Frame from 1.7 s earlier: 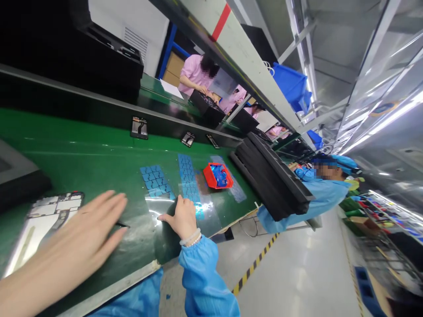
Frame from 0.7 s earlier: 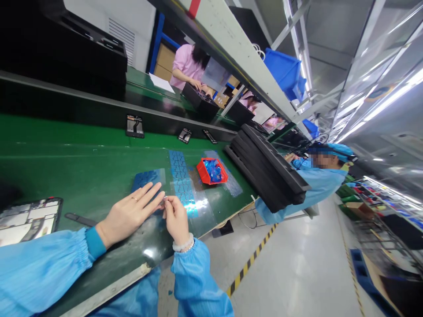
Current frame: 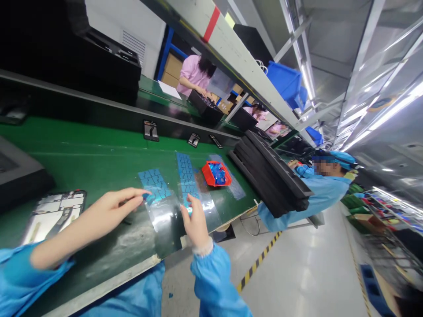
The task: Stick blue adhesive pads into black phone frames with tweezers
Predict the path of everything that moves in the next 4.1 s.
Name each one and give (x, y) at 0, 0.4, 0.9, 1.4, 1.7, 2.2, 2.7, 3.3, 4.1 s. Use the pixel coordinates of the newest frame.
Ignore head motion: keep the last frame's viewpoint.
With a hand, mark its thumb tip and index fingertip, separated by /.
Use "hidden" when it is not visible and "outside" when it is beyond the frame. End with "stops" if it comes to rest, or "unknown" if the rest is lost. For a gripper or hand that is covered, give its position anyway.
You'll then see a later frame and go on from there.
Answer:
black phone frame: (52, 222) (52, 222) (52, 222) (32, 261) (32, 276) (31, 281) (32, 281) (33, 282) (29, 289)
blue adhesive pad: (145, 196) (116, 237) (90, 232) (89, 230) (73, 238) (64, 244) (64, 244) (62, 246) (61, 248)
left hand: (146, 196)/(151, 198) (110, 236)/(123, 234) (43, 240)/(37, 214) (43, 237)/(48, 221) (61, 243)/(69, 230) (63, 249)/(75, 229) (65, 249)/(75, 231) (66, 250)/(72, 235) (63, 251)/(73, 236)
right hand: (182, 207)/(183, 199) (116, 248)/(120, 240) (91, 240)/(85, 236) (91, 241)/(92, 233) (87, 231)/(84, 243) (80, 237)/(77, 251) (80, 237)/(75, 252) (78, 240)/(74, 253) (78, 242)/(75, 256)

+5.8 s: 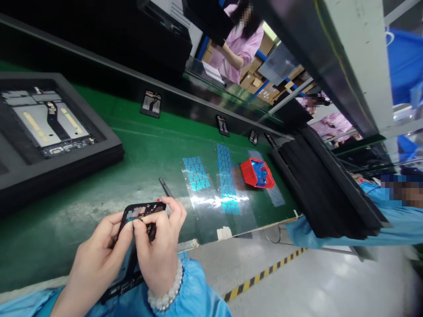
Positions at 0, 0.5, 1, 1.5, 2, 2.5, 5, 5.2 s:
black phone frame: (132, 251) (135, 246) (138, 246) (137, 244) (128, 252) (128, 259) (126, 247) (125, 247)
black tweezers: (166, 188) (166, 188) (166, 188) (166, 188) (166, 188) (166, 188) (165, 217) (161, 211)
blue adhesive pad: (133, 220) (136, 216) (137, 218) (140, 216) (139, 211) hidden hidden hidden
left hand: (131, 226)/(127, 215) (127, 217)/(131, 202) (131, 224)/(136, 206) (133, 214)/(134, 205) (136, 222)/(135, 194) (135, 225)/(134, 197) (137, 218)/(136, 205) (137, 217)/(135, 205)
right hand: (143, 219)/(149, 220) (142, 220)/(154, 200) (145, 218)/(158, 206) (143, 223)/(154, 204) (147, 214)/(162, 191) (136, 217)/(132, 223) (151, 219)/(157, 214) (154, 214)/(156, 209)

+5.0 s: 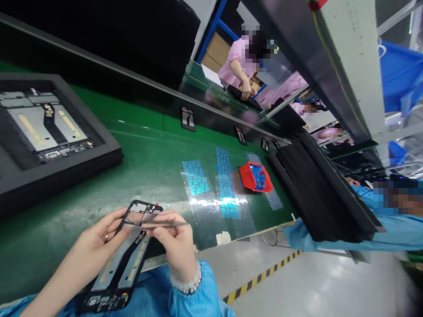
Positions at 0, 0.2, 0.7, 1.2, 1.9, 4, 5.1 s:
black tweezers: (164, 225) (159, 219) (156, 220) (156, 221) (158, 219) (168, 193) (168, 193)
right hand: (149, 227)/(156, 220) (152, 221)/(155, 215) (150, 220)/(149, 215) (149, 221)/(147, 217) (150, 220)/(149, 216) (168, 210)/(177, 194) (202, 199)/(210, 190)

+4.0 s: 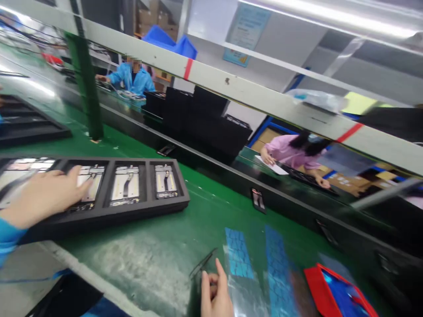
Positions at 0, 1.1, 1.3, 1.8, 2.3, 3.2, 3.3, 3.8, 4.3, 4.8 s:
black phone frame: hidden (222, 243) (222, 243) (222, 243) (222, 243) (222, 243) (196, 249) (197, 258) (199, 268) (201, 271)
blue adhesive pad: hidden hidden hidden (248, 266) (255, 298) (195, 263) (203, 263) (204, 264) (206, 265) (196, 260)
short clear sheet of blue pads: (241, 266) (241, 266) (233, 259) (236, 261) (244, 264) (237, 264) stops
right hand: (209, 271)/(217, 261) (245, 288)/(256, 280) (240, 292)/(252, 278) (255, 278)/(253, 266) (264, 299)/(258, 303) (198, 266)/(195, 273) (206, 267)/(202, 275) (185, 271)/(210, 253) (210, 272)/(208, 276) (202, 263)/(200, 269)

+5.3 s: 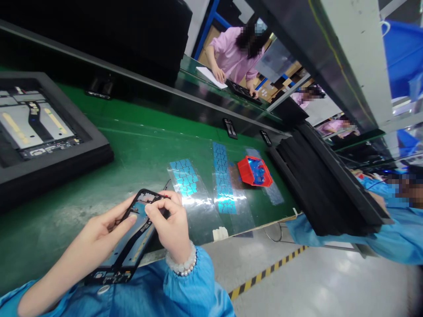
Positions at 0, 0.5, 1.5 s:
black phone frame: (127, 237) (129, 240) (139, 242)
left hand: (141, 213)/(140, 195) (141, 217)/(143, 201) (143, 216)/(140, 206)

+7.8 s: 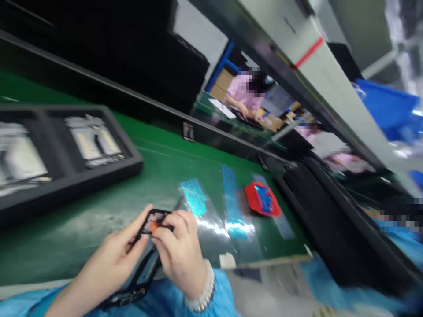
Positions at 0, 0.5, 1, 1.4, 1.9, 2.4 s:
blue adhesive pad: hidden hidden hidden hidden (201, 200) (209, 219)
short clear sheet of blue pads: (198, 207) (198, 207) (195, 200) (194, 196) (197, 197) (207, 201)

